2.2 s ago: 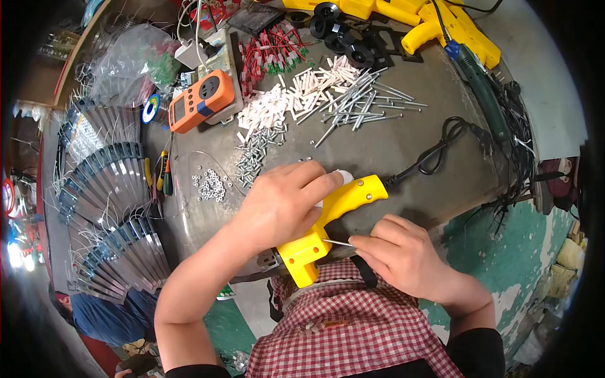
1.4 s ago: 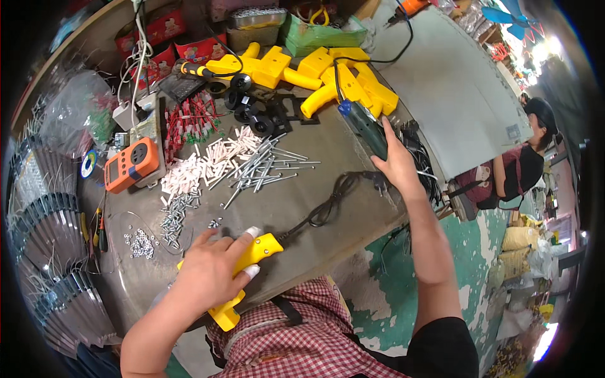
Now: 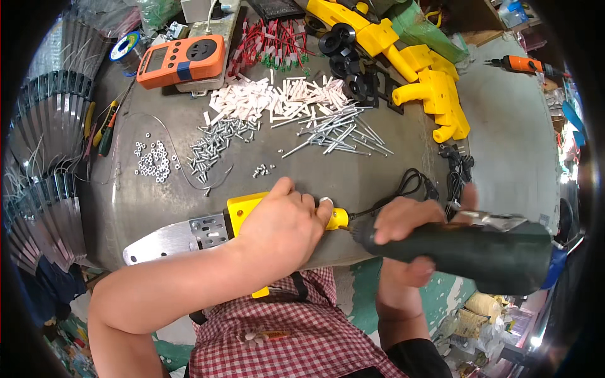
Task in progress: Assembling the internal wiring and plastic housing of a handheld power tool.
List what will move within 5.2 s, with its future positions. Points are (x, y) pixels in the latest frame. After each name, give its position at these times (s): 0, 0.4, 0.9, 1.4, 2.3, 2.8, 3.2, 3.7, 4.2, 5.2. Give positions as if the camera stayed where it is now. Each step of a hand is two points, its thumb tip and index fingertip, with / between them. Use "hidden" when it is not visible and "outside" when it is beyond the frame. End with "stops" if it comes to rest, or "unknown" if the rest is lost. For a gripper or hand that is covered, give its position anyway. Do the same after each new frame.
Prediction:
yellow corded welding tool with metal plate: (251, 219) (246, 219) (246, 222) (261, 214) (272, 231) (276, 230) (277, 246) (272, 250) stops
dark green electric screwdriver: (463, 249) (448, 207) (445, 212) outside outside outside hidden hidden hidden (114, 274)
left hand: (309, 234)/(320, 204) (310, 238)/(319, 206) (309, 235)/(318, 206) (318, 228)/(323, 202) (269, 239)/(268, 182) (268, 236)/(271, 182) (268, 246)/(278, 192) (267, 250)/(277, 204) (267, 249)/(274, 201) (266, 249)/(271, 201)
right hand: (424, 281)/(413, 220) (431, 257)/(393, 226) (406, 284)/(440, 198) (360, 326)/(420, 211) (285, 367)/(285, 332) (243, 368)/(237, 354) outside/(324, 284) (217, 326)/(195, 208) (319, 360)/(447, 78) (266, 288)/(274, 216)

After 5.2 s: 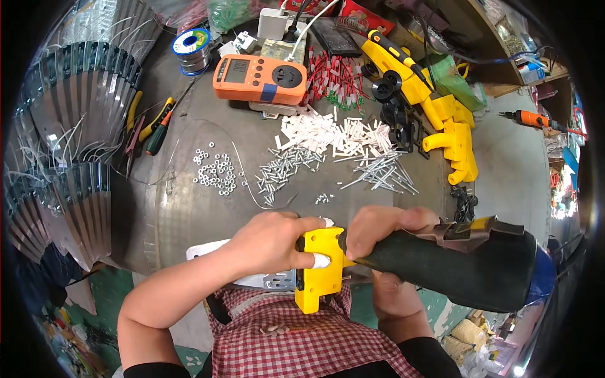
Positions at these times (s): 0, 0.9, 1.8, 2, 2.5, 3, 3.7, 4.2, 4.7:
dark green electric screwdriver: (449, 266) (427, 243) (418, 240) (416, 236) (413, 235) (413, 235) (413, 237) (413, 238) (409, 241)
left hand: (320, 264)/(324, 224) (291, 274)/(318, 228) (292, 274)/(316, 228) (294, 273)/(323, 226) (296, 272)/(320, 225) (240, 193)/(246, 182) (220, 219)/(233, 211) (218, 219)/(226, 214) (263, 247)/(263, 242)
right hand: (362, 291)/(376, 242) (457, 237)/(448, 220) (451, 234)/(442, 215) (448, 231)/(439, 215) (447, 224)/(435, 206) (447, 230)/(437, 207) unknown

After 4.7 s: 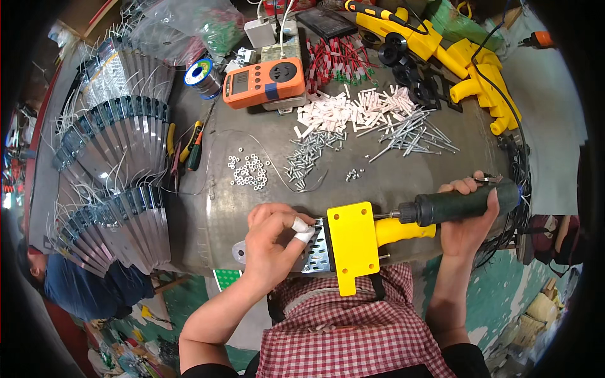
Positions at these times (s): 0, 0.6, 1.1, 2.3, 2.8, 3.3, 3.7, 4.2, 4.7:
yellow corded welding tool with metal plate: (354, 240) (356, 239) (364, 239) (349, 238) (350, 238) (356, 235) (349, 238) (350, 235) (368, 229)
dark green electric screwdriver: (457, 205) (460, 198) (469, 200) (479, 237) (470, 236) (472, 232) (465, 239) (458, 243) (456, 237)
left hand: (304, 234)/(301, 228) (312, 229)/(304, 226) (318, 241)/(315, 225) (327, 273)/(321, 201) (324, 274)/(321, 208) (323, 271)/(331, 215) (330, 269)/(326, 198) (331, 268)/(326, 197) (226, 200)/(214, 187)
right hand: (494, 192)/(481, 172) (490, 181)/(477, 169) (496, 185)/(483, 171) (514, 224)/(503, 200) (501, 226)/(492, 205) (499, 225)/(489, 205) (498, 234)/(490, 210) (491, 241)/(483, 216) (491, 224)/(480, 201)

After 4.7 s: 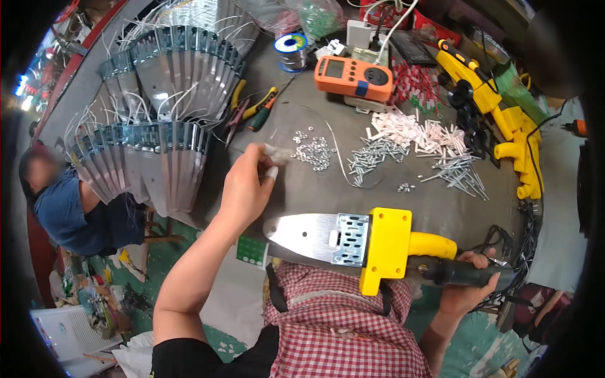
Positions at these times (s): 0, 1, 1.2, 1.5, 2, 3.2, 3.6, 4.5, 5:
yellow corded welding tool with metal plate: (389, 244) (371, 244) (368, 245) (368, 245) (383, 244) (353, 222) (353, 221) (376, 237) (373, 228)
dark green electric screwdriver: (461, 274) (462, 277) (460, 278) (460, 279) (466, 276) (537, 237) (537, 232) stops
round black dial knob: hidden hidden hidden hidden hidden hidden hidden (494, 202) (452, 250)
left hand: (273, 171)/(266, 154) (333, 267)/(337, 267) (334, 266)/(336, 267) (335, 268)/(335, 270) (339, 266)/(339, 258) (322, 266)/(330, 236) (327, 253)/(362, 207) (373, 278)/(402, 220) (387, 274)/(398, 236)
right hand: (495, 270)/(491, 248) (493, 275)/(489, 251) (492, 277)/(487, 255) (492, 279)/(487, 259) (492, 275)/(487, 257) (547, 220)/(537, 222) (494, 233)/(501, 221) (502, 205)/(500, 192) (448, 255)/(458, 241)

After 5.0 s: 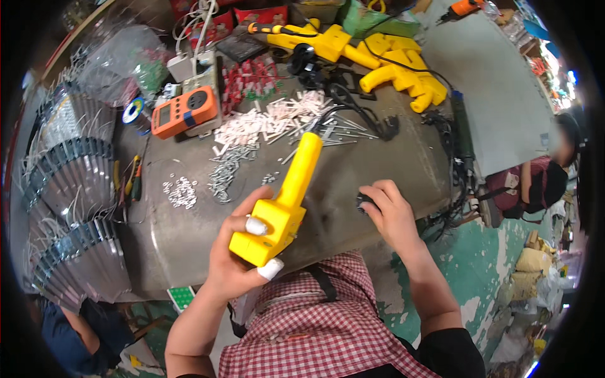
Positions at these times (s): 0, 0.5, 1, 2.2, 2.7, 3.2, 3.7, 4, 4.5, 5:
yellow corded welding tool with metal plate: (272, 227) (267, 225) (271, 228) (269, 232) (218, 230) (199, 239) (182, 239) (185, 237) (192, 234) (190, 238)
round black dial knob: (365, 201) (322, 231) (315, 234) (294, 229) (218, 232) (194, 237) (179, 237) (179, 233) (184, 230) (185, 235)
left hand: (282, 266)/(263, 230) (280, 262)/(256, 226) (297, 265)/(271, 229) (288, 267)/(262, 225) (187, 226)/(186, 204) (168, 213)/(168, 204) (172, 249)/(167, 229) (179, 257)/(179, 228) (194, 233)/(170, 227) (200, 245)/(176, 231)
right hand: (364, 209)/(366, 190) (326, 247)/(328, 219) (326, 241)/(323, 218) (386, 116)/(392, 116) (274, 60)/(265, 42) (207, 92)/(198, 80) (205, 86)/(198, 80) (206, 88)/(198, 79) (207, 92)/(206, 85) (205, 93)/(201, 84)

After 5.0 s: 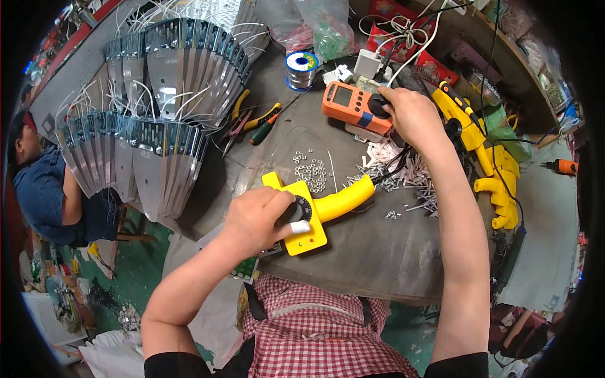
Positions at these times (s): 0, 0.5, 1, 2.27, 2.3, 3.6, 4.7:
yellow corded welding tool with metal plate: (300, 218) (305, 217) (302, 220) (279, 228) (270, 240) (204, 242) hidden
metal heating plate with white wires: hidden hidden hidden hidden hidden (214, 156) (300, 245)
left hand: (302, 229)/(293, 204) (307, 223)/(280, 213) (283, 227)/(290, 203) (336, 228)/(349, 176) (333, 229)/(340, 166) (209, 258)/(203, 249) (357, 280)/(381, 253)
right hand: (387, 107)/(387, 97) (390, 110)/(385, 97) (386, 112)/(382, 99) (427, 90)/(425, 76) (445, 84)/(441, 72) (255, 245)/(247, 239) (381, 270)/(389, 267)

